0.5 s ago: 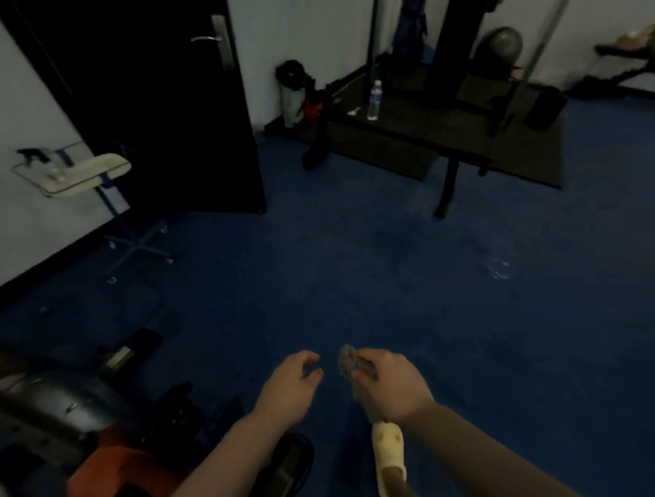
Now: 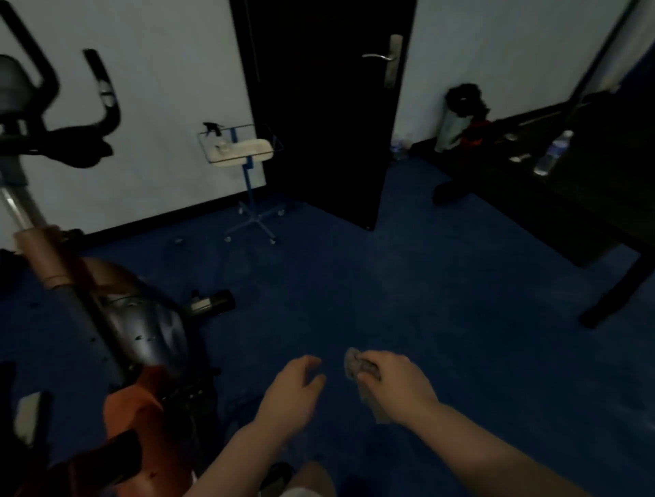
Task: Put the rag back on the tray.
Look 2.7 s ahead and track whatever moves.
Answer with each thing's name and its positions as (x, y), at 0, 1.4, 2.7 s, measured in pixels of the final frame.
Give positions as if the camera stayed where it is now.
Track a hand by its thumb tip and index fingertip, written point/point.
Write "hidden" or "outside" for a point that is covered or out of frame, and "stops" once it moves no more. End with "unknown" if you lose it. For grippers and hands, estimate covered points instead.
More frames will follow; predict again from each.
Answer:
gray rag: (362, 377) (286, 158) (253, 129)
left hand: (322, 373)/(320, 357) (259, 156)/(256, 157) (226, 126)/(225, 129)
right hand: (359, 370)/(352, 359) (283, 153)/(280, 150) (253, 128)/(254, 130)

